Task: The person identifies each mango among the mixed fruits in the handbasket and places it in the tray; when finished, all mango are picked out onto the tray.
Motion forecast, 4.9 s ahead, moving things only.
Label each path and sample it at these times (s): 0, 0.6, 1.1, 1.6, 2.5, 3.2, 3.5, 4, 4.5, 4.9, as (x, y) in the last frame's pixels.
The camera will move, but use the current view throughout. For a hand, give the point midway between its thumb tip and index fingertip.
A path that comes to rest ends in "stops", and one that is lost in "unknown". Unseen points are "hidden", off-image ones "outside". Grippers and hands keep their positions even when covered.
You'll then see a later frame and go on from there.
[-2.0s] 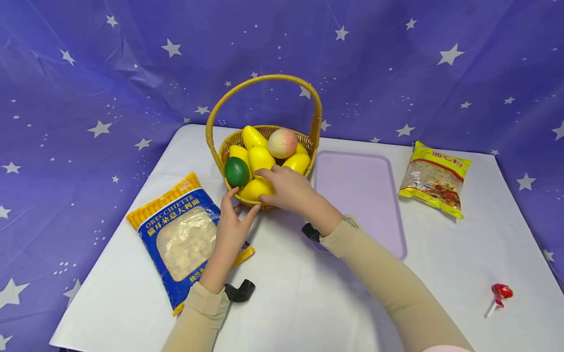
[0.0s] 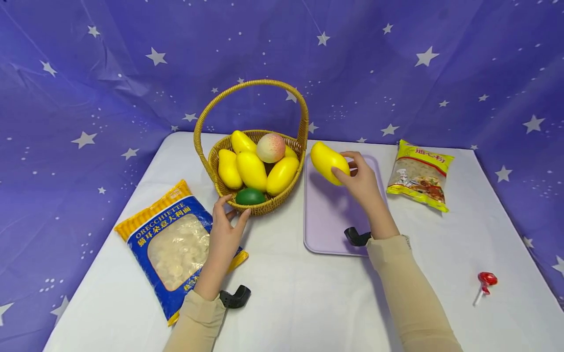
yellow mango: (329, 162) (322, 168) (317, 168) stops
right hand: (335, 162) (328, 165) (324, 166) (325, 168) (306, 157) (252, 163) (249, 164) (247, 164) stops

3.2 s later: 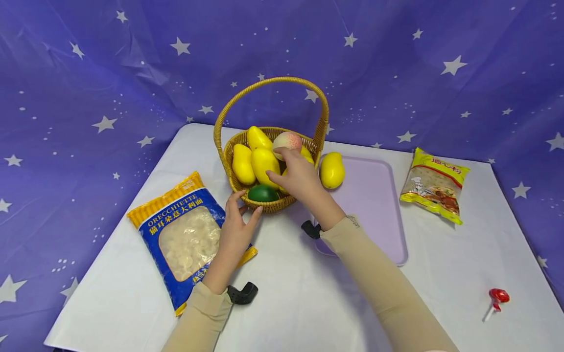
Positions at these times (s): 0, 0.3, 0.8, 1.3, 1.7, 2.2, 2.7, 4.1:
yellow mango: (265, 166) (265, 166) (262, 164) (260, 163) (260, 162) (261, 161) (268, 157) (365, 172)
right hand: (269, 161) (266, 161) (263, 161) (261, 162) (260, 161) (260, 159) (266, 151) (368, 163)

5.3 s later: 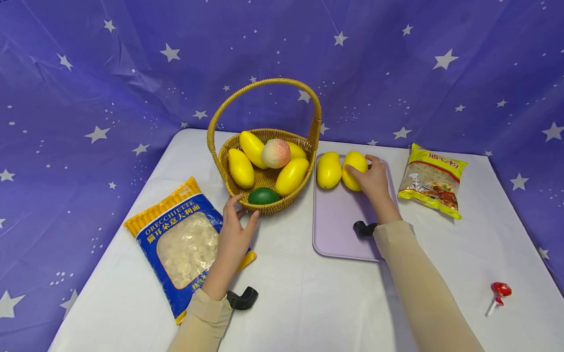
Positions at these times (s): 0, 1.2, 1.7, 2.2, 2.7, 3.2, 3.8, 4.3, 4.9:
yellow mango: (241, 168) (241, 168) (241, 168) (241, 168) (239, 165) (239, 165) (238, 165) (236, 162) (257, 158)
right hand: (358, 160) (326, 155) (276, 162) (246, 168) (239, 170) (239, 169) (240, 168) (237, 165) (258, 161)

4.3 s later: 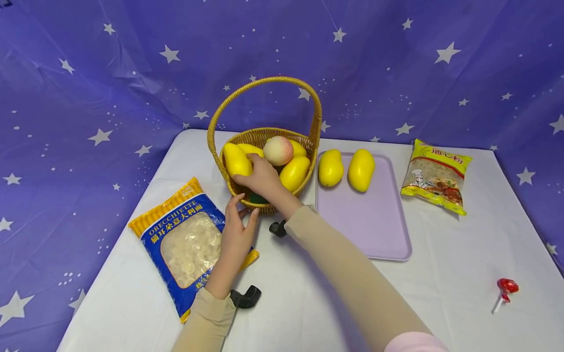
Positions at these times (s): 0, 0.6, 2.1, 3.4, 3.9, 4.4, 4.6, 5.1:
yellow mango: (237, 161) (257, 157) (392, 169) (380, 169) (377, 165) (380, 171) stops
right hand: (238, 164) (258, 160) (396, 175) (383, 173) (373, 164) (314, 161) (291, 161) (240, 159)

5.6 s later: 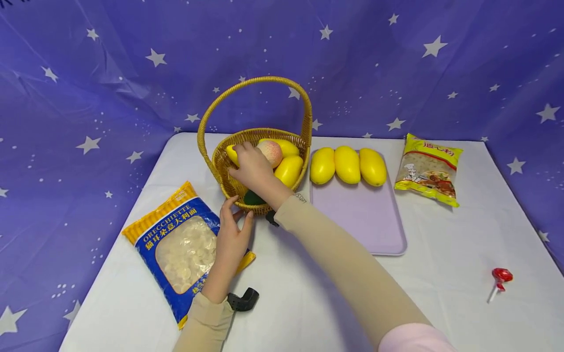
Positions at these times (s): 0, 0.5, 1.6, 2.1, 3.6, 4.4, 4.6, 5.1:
yellow mango: (234, 154) (232, 153) (240, 159) (240, 158) (235, 155) (231, 149) (230, 144) (252, 146)
right hand: (229, 159) (230, 160) (228, 140) (231, 147) (231, 155) (226, 139) (226, 134) (251, 133)

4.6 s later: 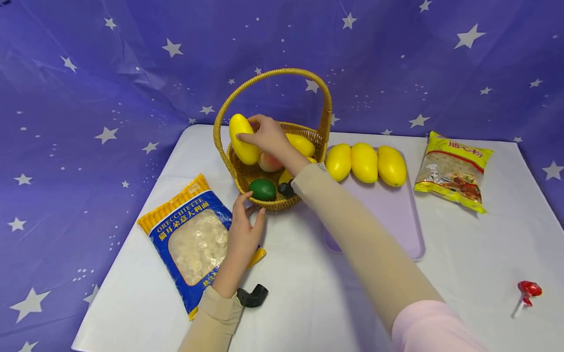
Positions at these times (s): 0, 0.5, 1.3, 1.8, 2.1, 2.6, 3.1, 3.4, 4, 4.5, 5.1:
yellow mango: (244, 139) (267, 142) (346, 188) (345, 204) (343, 204) (340, 204) (344, 205) stops
right hand: (240, 128) (266, 128) (349, 175) (347, 193) (345, 193) (343, 192) (351, 190) (358, 184) (331, 147) (301, 134) (291, 134)

